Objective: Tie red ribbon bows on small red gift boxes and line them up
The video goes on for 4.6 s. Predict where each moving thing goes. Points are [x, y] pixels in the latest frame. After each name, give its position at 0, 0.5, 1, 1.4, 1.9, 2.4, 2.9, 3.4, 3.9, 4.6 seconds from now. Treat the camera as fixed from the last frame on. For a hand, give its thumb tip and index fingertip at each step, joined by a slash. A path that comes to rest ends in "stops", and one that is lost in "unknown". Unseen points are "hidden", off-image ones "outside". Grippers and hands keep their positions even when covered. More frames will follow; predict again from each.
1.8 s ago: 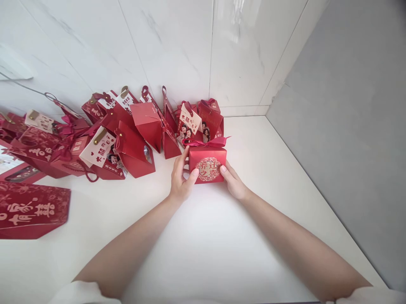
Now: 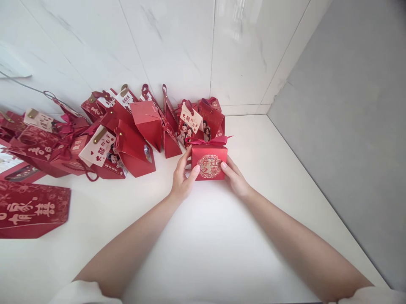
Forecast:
square red gift box with gold emblem and ribbon bow: [209, 161] [209, 161] [210, 161] [210, 161] [210, 162] [209, 162] [203, 158] [205, 172] [204, 184] [207, 193]
left hand: [198, 166]/[190, 146] [198, 166]/[191, 147] [202, 168]/[191, 147] [200, 167]/[191, 147] [198, 166]/[191, 147] [197, 167]/[192, 148] [183, 161]/[189, 151] [180, 158]/[190, 154] unknown
right hand: [222, 161]/[214, 148] [222, 161]/[215, 147] [222, 160]/[215, 147] [221, 162]/[216, 150] [221, 163]/[216, 150] [218, 167]/[218, 149] [206, 181]/[223, 145] [230, 161]/[232, 154] [237, 166]/[225, 153] [234, 153]/[226, 154]

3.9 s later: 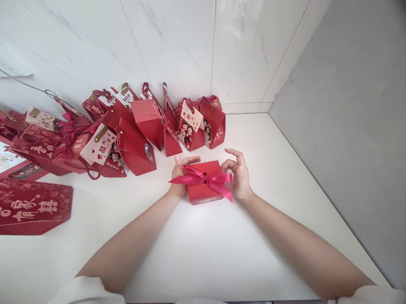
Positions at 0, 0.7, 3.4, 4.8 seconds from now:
square red gift box with gold emblem and ribbon bow: [205, 182] [207, 191] hidden hidden
right hand: [238, 164]/[226, 151] [235, 151]/[226, 153] [225, 171]/[225, 171] [209, 113]/[205, 105]

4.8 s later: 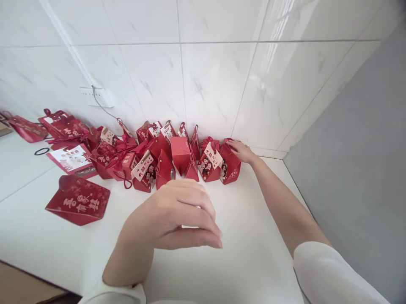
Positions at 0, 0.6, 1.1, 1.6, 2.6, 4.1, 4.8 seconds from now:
small faceted red gift box with ribbon bow and cream label: [228, 146] [242, 150] [254, 195] [226, 201] stops
left hand: [225, 243]/[224, 245] [225, 206]/[221, 214] [223, 210]/[227, 222] [235, 223]/[234, 223] [239, 221]/[229, 225] [241, 223]/[233, 224] [247, 251]/[236, 234]
right hand: [231, 151]/[228, 143] [233, 147]/[249, 141] [259, 201]/[255, 172] [246, 237]/[245, 225] [234, 230]/[238, 225] [237, 212]/[238, 224] [246, 228]/[248, 230]

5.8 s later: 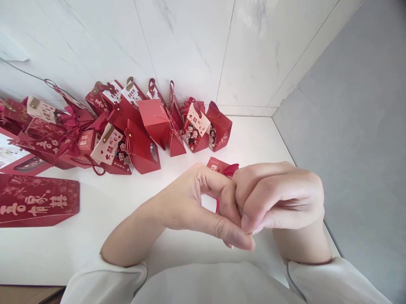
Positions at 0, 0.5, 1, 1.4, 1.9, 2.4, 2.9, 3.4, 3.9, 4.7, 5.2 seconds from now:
left hand: [264, 260]/[238, 240] [253, 257]/[231, 239] [251, 253]/[231, 236] [250, 244]/[228, 229] [249, 251]/[232, 235] [250, 252]/[230, 234] [250, 253]/[231, 237] [254, 257]/[232, 242] [245, 255]/[225, 238] [256, 261]/[226, 230] [250, 229]/[225, 211]
right hand: [255, 228]/[257, 238] [252, 229]/[252, 238] [250, 226]/[251, 235] [245, 219]/[244, 227] [245, 224]/[244, 229] [246, 221]/[244, 233] [252, 223]/[249, 235] [254, 226]/[250, 239] [245, 222]/[238, 235] [246, 222]/[240, 230] [250, 203]/[240, 215]

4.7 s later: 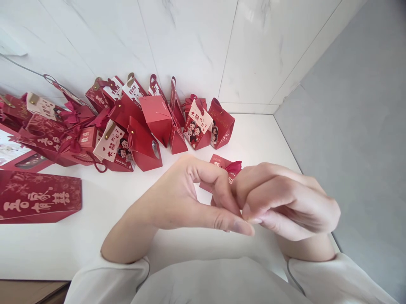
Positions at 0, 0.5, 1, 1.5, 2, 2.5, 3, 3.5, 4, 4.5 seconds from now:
left hand: [265, 254]/[233, 224] [258, 223]/[232, 206] [260, 234]/[232, 208] [260, 249]/[236, 217] [262, 256]/[234, 219] [253, 242]/[238, 230] [242, 222]/[231, 221] [235, 210]/[222, 207] [271, 234]/[252, 230] [261, 224]/[241, 237]
right hand: [254, 216]/[248, 224] [257, 197]/[247, 209] [252, 207]/[246, 212] [252, 203]/[250, 214] [252, 208]/[241, 219] [263, 203]/[258, 221] [251, 209]/[246, 221] [242, 199]/[244, 215] [275, 250]/[269, 228] [256, 239]/[258, 224]

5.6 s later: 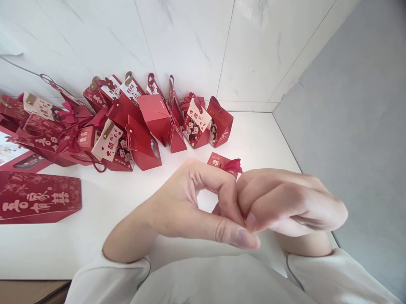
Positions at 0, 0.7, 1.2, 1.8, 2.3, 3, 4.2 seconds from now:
small faceted red gift box with ribbon bow and cream label: [221, 173] [221, 173] [221, 173] [221, 173] [221, 173] [221, 173] [216, 149]
left hand: [273, 253]/[229, 235] [265, 256]/[231, 238] [257, 261]/[237, 240] [257, 247]/[232, 230] [270, 256]/[237, 230] [261, 216]/[248, 214] [241, 194]/[243, 131]
right hand: [258, 223]/[256, 238] [264, 226]/[268, 244] [256, 226]/[236, 239] [259, 222]/[257, 239] [263, 221]/[260, 239] [251, 194]/[248, 182] [220, 165]/[214, 119]

